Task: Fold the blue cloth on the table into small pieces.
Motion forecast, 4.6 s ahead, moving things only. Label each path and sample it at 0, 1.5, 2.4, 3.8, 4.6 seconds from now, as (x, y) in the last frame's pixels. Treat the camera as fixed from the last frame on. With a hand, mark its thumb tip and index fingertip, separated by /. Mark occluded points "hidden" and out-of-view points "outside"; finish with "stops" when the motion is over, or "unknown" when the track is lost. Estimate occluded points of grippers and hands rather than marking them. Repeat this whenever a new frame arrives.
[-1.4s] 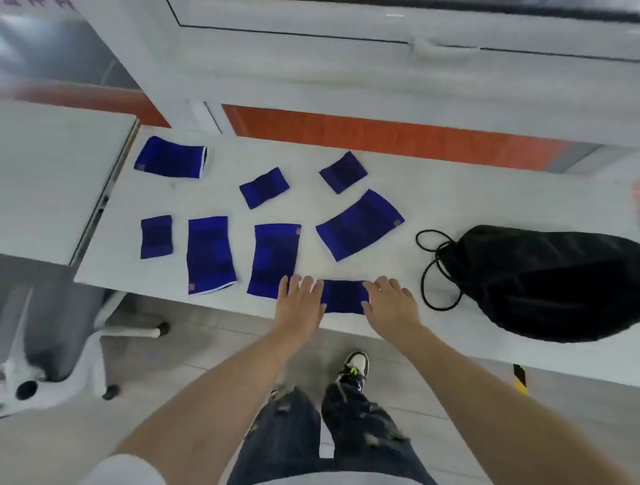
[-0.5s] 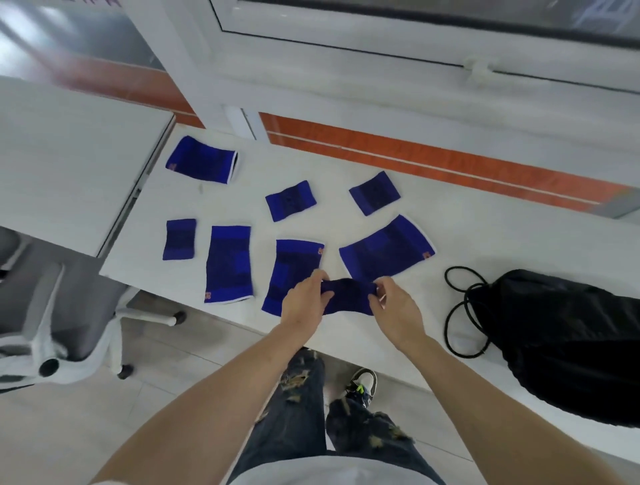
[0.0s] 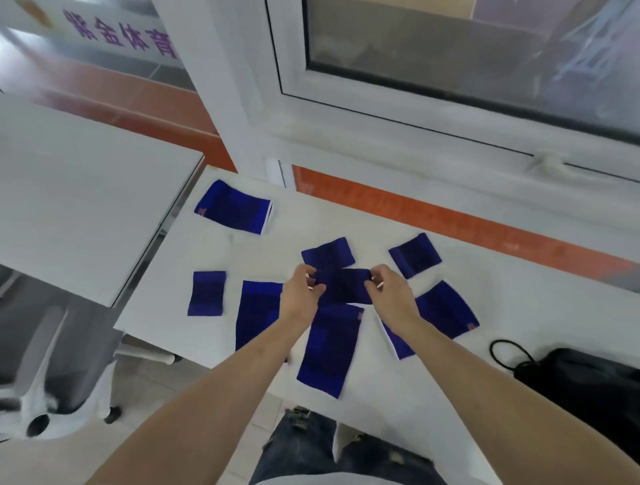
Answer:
small blue cloth band: (345, 286) (328, 256) (335, 259) (339, 261) (343, 261)
left hand: (320, 284)/(314, 273) (314, 258)/(305, 254) (320, 273)/(325, 260) (308, 285)/(327, 257) (318, 277)/(337, 255)
right hand: (368, 281)/(370, 277) (349, 243)/(346, 229) (351, 272)/(345, 263) (354, 265)/(355, 248) (351, 267)/(354, 247)

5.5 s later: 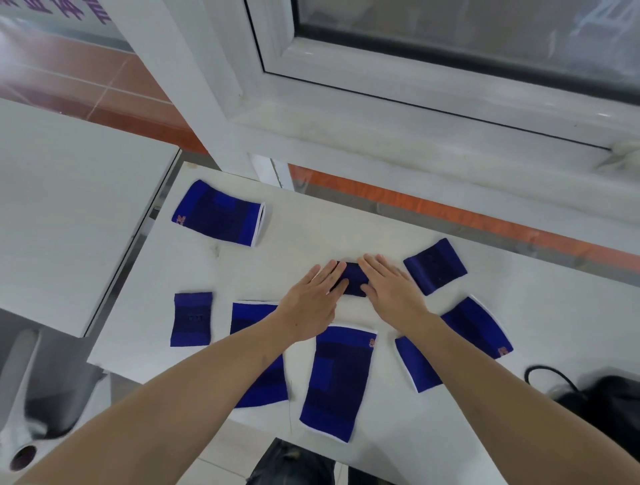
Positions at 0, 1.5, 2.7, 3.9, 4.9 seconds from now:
small blue cloth band: (353, 279) (338, 270) (349, 279) stops
small blue cloth band: (435, 266) (415, 287) (178, 325) (167, 316) (171, 309)
left hand: (335, 302)/(344, 275) (376, 292)/(379, 269) (156, 334)/(161, 330) (154, 316)/(152, 297) (157, 323)/(152, 311)
right hand: (365, 283)/(363, 257) (434, 277)/(426, 266) (188, 310)/(188, 297) (169, 307)/(168, 298) (183, 301)/(187, 288)

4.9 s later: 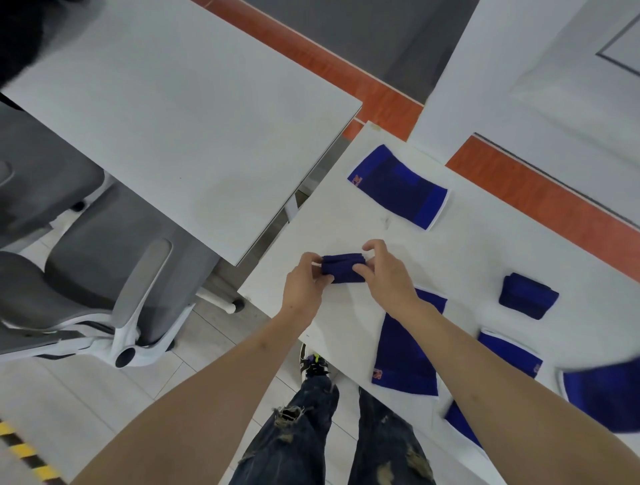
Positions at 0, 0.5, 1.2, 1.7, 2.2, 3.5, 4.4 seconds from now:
large blue cloth sleeve: (406, 348) (406, 348) (406, 348) (406, 348) (406, 348) (422, 346) (443, 364)
large blue cloth sleeve: (503, 368) (503, 368) (503, 368) (503, 368) (503, 368) (490, 395) (538, 419)
left hand: (325, 277)/(323, 264) (319, 285)/(336, 268) (320, 287)/(331, 258) (324, 295)/(337, 263) (345, 292)/(350, 268) (399, 376)/(420, 335) (430, 389)/(442, 355)
right hand: (356, 264)/(363, 252) (355, 260)/(361, 255) (358, 269)/(358, 248) (360, 270)/(356, 244) (397, 281)/(393, 263) (500, 401)/(515, 379) (559, 415)/(558, 396)

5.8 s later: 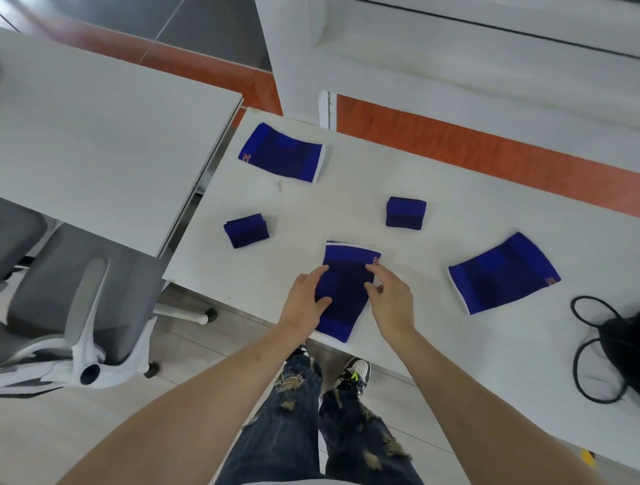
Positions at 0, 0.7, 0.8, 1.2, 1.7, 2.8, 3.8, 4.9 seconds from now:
large blue cloth sleeve: (347, 290) (343, 287) (345, 287) (348, 292) (349, 293) (370, 254) (362, 273) (371, 273)
left hand: (327, 296)/(325, 265) (318, 292)/(322, 267) (318, 292)/(322, 268) (324, 304)/(326, 275) (327, 303)/(326, 275) (356, 254)/(352, 240) (338, 275)/(330, 264) (362, 282)/(360, 251)
right hand: (370, 284)/(368, 265) (366, 280)/(364, 264) (367, 282)/(366, 264) (368, 287)/(371, 268) (372, 288)/(374, 272) (396, 249)/(393, 232) (387, 268)/(389, 261) (381, 285)/(388, 255)

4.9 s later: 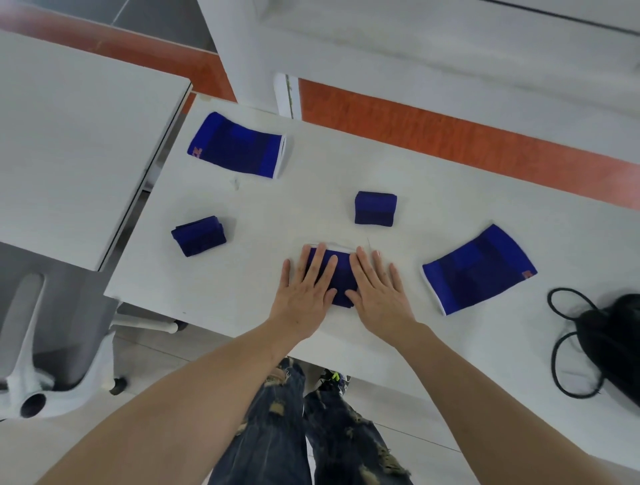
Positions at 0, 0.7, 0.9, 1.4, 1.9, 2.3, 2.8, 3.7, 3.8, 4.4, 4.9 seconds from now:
large blue cloth sleeve: (340, 277) (326, 272) stops
large blue cloth sleeve: (478, 270) (483, 269) (478, 272) (446, 314) (449, 306) (384, 248) (274, 193) (316, 166) (317, 164) (304, 155) (270, 115)
large blue cloth sleeve: (237, 146) (237, 146) (237, 146) (237, 146) (237, 146) (237, 146) (237, 146) (258, 151) (261, 151) (194, 82) outside
left hand: (331, 287)/(328, 253) (370, 298)/(387, 276) (394, 299)/(413, 280) (418, 316)/(415, 290) (421, 311)/(424, 295) (348, 264)/(351, 255) (234, 204)/(236, 195) (247, 195)/(267, 185) (244, 198)/(266, 189) (260, 161)/(271, 149) (256, 149)/(262, 128)
right hand: (352, 289)/(358, 255) (465, 307)/(464, 289) (465, 316)/(465, 291) (477, 316)/(484, 298) (477, 297)/(482, 293) (403, 236)/(414, 239) (286, 159)/(302, 163) (330, 138)/(335, 140) (334, 137)/(338, 140) (308, 142)/(324, 142) (273, 96)/(270, 121)

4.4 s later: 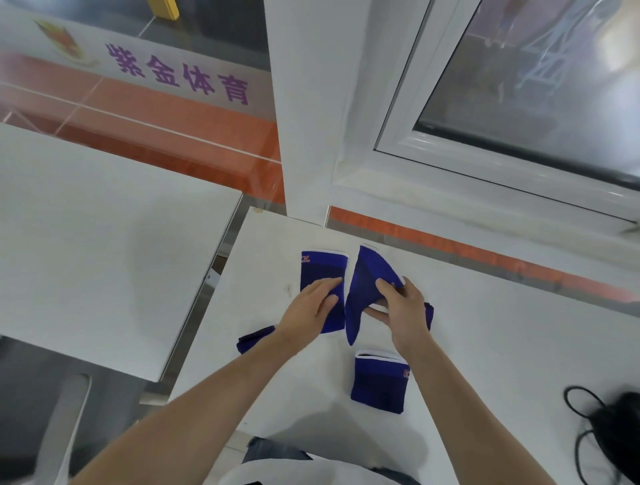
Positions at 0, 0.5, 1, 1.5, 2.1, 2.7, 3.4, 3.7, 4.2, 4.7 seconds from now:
large blue cloth sleeve: (367, 287) (346, 263) (333, 293) (329, 295) (327, 288) (326, 287) (326, 291) (325, 291) (328, 291) (340, 269)
large blue cloth sleeve: (324, 283) (299, 274) (299, 274) hidden hidden hidden hidden hidden hidden hidden
left hand: (332, 295)/(337, 279) (335, 291)/(336, 270) (313, 276)/(325, 270) (319, 296)/(314, 282) (311, 313)/(312, 286) (307, 314)/(304, 288) (306, 323)/(305, 297) (311, 316)/(307, 295) (315, 276)/(316, 282) (320, 257)/(330, 260)
right hand: (375, 283)/(384, 277) (361, 265)/(346, 268) (348, 274)/(358, 256) (345, 281)/(348, 258) (336, 282)/(340, 249) (338, 285)/(340, 255) (336, 290)/(336, 259) (339, 290)/(342, 264) (340, 290)/(342, 265) (358, 262)/(359, 251)

